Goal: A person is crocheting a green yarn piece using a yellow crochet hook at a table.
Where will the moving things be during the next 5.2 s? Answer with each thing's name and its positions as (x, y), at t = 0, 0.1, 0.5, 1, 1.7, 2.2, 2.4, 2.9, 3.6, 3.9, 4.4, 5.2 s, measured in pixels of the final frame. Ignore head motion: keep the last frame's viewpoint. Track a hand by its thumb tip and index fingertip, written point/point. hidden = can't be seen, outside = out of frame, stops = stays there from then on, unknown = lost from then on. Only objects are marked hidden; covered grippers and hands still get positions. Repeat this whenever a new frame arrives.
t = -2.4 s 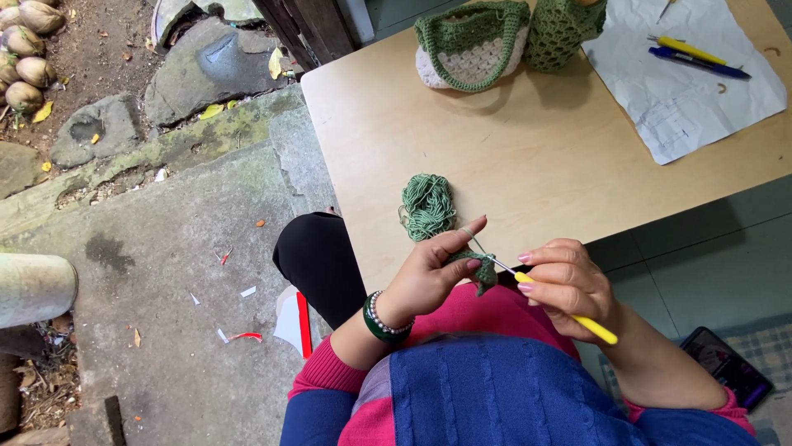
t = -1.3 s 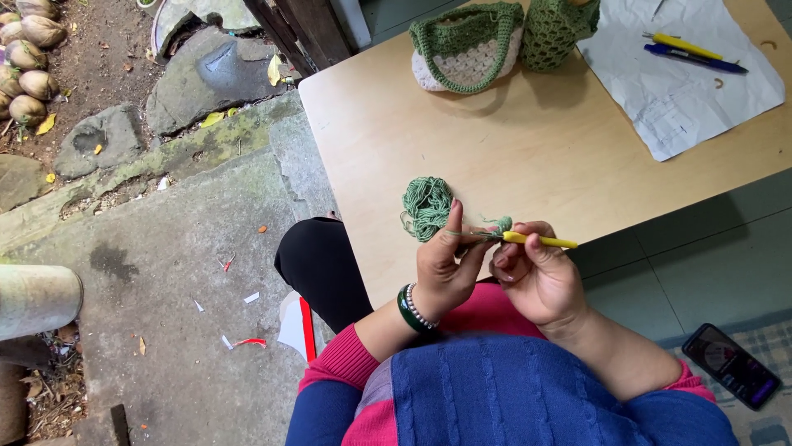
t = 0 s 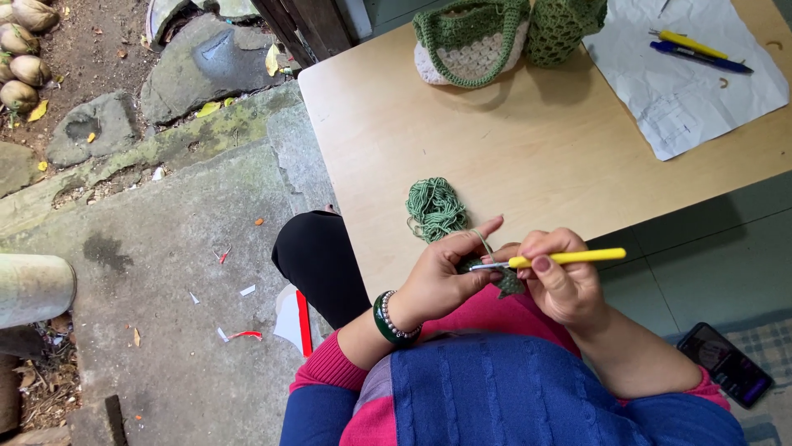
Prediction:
yellow crochet hook: (548, 259) (548, 245) (544, 232) (571, 247) (574, 252) (557, 265) (524, 289) (553, 300) (525, 240) (519, 237) (553, 263) (532, 249)
small green crochet piece: (500, 275) (497, 268) (495, 274) (490, 274) (489, 269) (491, 269) (494, 263) (480, 271) (475, 246) (480, 228) (473, 261) (493, 267)
left hand: (502, 281)/(501, 222) (496, 267)/(489, 216) (480, 256)/(489, 222) (476, 258)/(490, 223) (477, 257)/(492, 221) (482, 260)/(494, 223) (482, 259)/(477, 208) (474, 262)/(484, 216) (490, 251)/(475, 198) (482, 238)/(469, 207) (480, 264)/(467, 207) (500, 270)/(501, 237)
right hand: (540, 260)/(526, 262) (541, 238)/(536, 240) (545, 224)/(538, 228) (556, 239)/(557, 238) (558, 247)/(553, 249) (527, 257)/(524, 252) (503, 271)/(502, 260) (529, 303)/(520, 296) (522, 232)/(512, 230) (518, 231)/(510, 225) (536, 268)/(532, 254) (528, 245)/(521, 245)

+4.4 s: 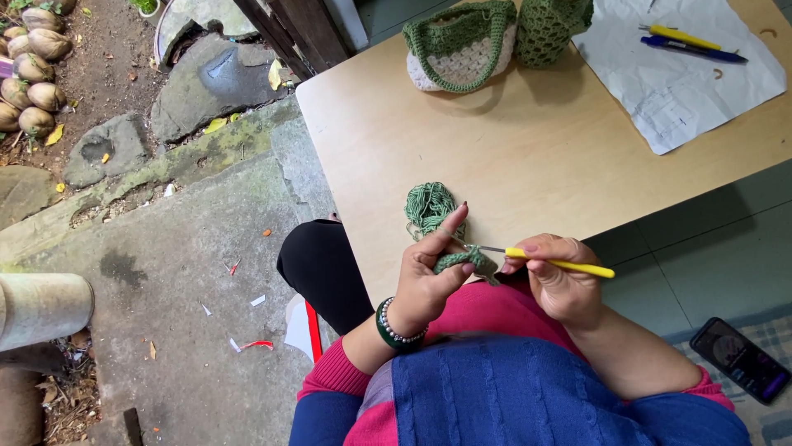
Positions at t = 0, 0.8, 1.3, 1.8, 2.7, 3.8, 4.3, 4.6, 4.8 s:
yellow crochet hook: (547, 260) (527, 247) (527, 234) (544, 235) (553, 260) (543, 245) (532, 246) (540, 234) (537, 236)
small green crochet piece: (468, 261) (490, 267) (488, 268) (476, 265) (477, 264) (486, 252) (514, 276) (527, 273) (525, 276)
left hand: (475, 264)/(459, 208) (497, 269)/(496, 237) (479, 252)/(479, 224) (468, 248)/(474, 231) (472, 251)/(480, 232) (483, 250)/(480, 230) (475, 264)/(451, 201) (454, 237)/(447, 236) (463, 267)/(468, 270)
right hand: (530, 265)/(526, 252) (523, 243)/(517, 243) (524, 225)/(522, 227) (534, 229)/(533, 231) (525, 249)/(528, 251) (533, 243)/(525, 242) (521, 242)/(520, 242) (527, 231)/(528, 233) (525, 229)/(527, 231)

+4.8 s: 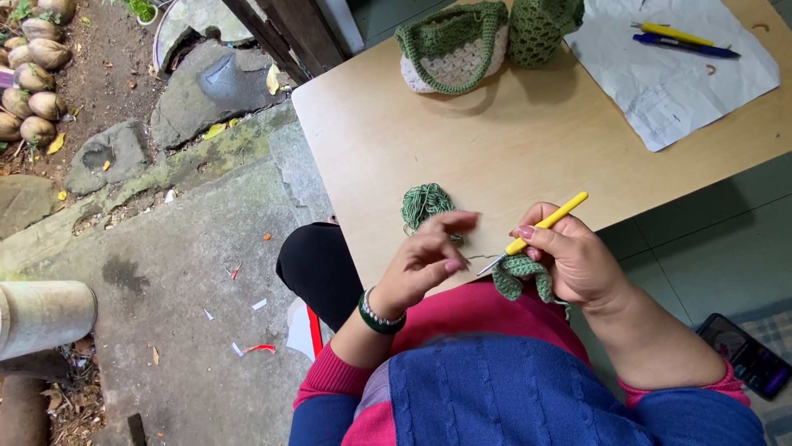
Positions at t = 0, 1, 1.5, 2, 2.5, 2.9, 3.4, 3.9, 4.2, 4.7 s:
yellow crochet hook: (533, 233) (517, 232) (497, 229) (529, 249) (538, 266) (518, 236) (514, 228) (537, 242) (540, 247) (532, 255)
small green crochet piece: (521, 274) (488, 268) (465, 224) (461, 263) (451, 300) (471, 259) (472, 258) (460, 263) stops
left hand: (459, 266)/(464, 268) (479, 247)/(470, 207) (464, 223)/(438, 197) (462, 262)/(447, 212) (445, 293)/(473, 252) (476, 257)/(466, 221) (457, 244)/(449, 211) (455, 251)/(445, 214) (454, 251)/(446, 216) (458, 251)/(450, 218)
right hand: (521, 227)/(523, 229) (506, 225)/(504, 223) (499, 225)/(489, 219) (513, 254)/(510, 242) (527, 276)/(522, 271) (509, 230)/(508, 229) (516, 221)/(514, 221) (523, 237)/(525, 236) (516, 239)/(516, 241) (503, 245)/(503, 244)

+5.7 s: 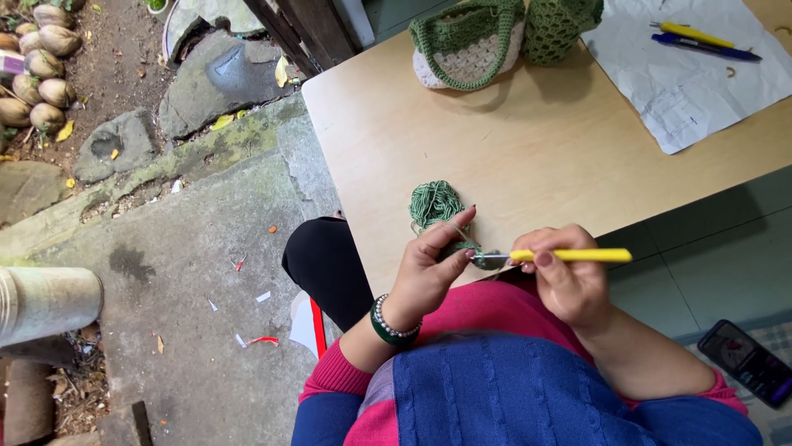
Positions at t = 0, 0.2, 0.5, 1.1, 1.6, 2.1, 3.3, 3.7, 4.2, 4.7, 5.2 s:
yellow crochet hook: (553, 255) (539, 239) (522, 243) (518, 248) (561, 269) (540, 238) (514, 288) (538, 304) (544, 241) (515, 240) (550, 264)
small green crochet piece: (480, 258) (489, 261) (486, 257) (476, 241) (474, 279) (487, 266) (480, 260) (476, 288) (495, 264) (480, 227) (476, 270)
left hand: (473, 254)/(468, 212) (487, 261)/(483, 214) (487, 256)/(459, 197) (475, 248)/(422, 200) (472, 275)/(456, 208) (488, 265)/(471, 214) (470, 255)/(462, 210) (465, 269)/(478, 224) (485, 260)/(487, 220) (481, 233)/(454, 206) (475, 269)/(458, 213)
right hand: (541, 253)/(535, 248) (536, 234)/(528, 235) (518, 235)/(506, 234) (517, 249)/(505, 237) (542, 280)/(531, 270) (529, 230)/(524, 234) (492, 273)/(486, 263) (508, 305)/(498, 299) (536, 237)/(525, 236) (512, 236)/(498, 227) (529, 273)/(522, 261)

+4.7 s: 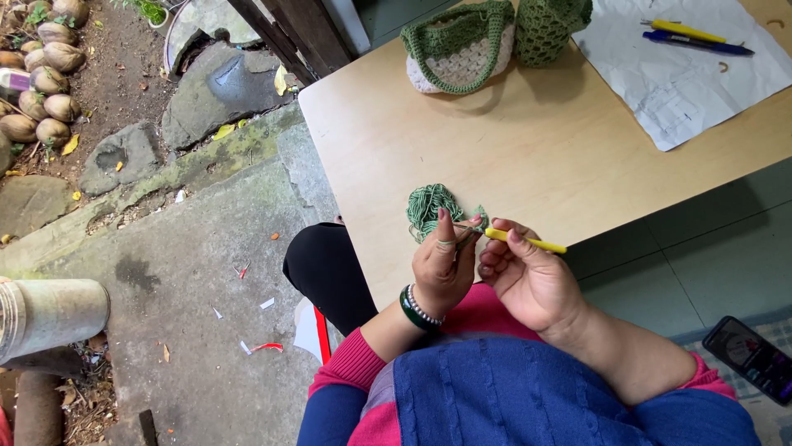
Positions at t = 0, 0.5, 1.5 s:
yellow crochet hook: (515, 238) (548, 261) (530, 228)
small green crochet piece: (478, 225) (475, 269) (487, 264)
left hand: (480, 232)/(451, 205) (474, 267)/(456, 212) (472, 250)/(474, 214)
right hand: (511, 234)/(497, 226) (528, 270)/(521, 258) (526, 217)/(517, 221)

